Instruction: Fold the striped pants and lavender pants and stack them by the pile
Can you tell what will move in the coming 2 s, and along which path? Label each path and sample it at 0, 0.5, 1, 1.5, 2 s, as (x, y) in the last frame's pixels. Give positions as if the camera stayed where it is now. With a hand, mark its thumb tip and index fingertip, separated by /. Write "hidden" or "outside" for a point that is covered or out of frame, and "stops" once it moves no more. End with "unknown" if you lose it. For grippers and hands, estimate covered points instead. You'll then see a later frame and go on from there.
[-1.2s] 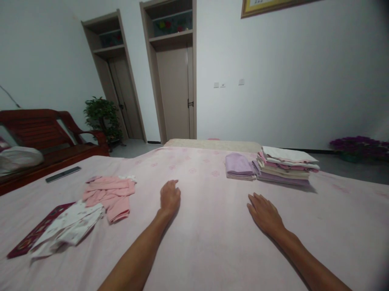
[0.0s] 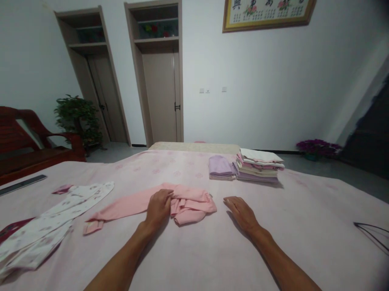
pink pants: (175, 202) (179, 202) (183, 205) (196, 223) (200, 226)
left hand: (171, 198)/(175, 194) (164, 198)/(167, 198) (182, 212)/(187, 210) (213, 258)/(220, 258) (180, 207)/(186, 206)
right hand: (230, 203)/(224, 202) (214, 207)/(213, 209) (215, 211)/(210, 205) (237, 196)/(235, 193) (243, 186)/(241, 183)

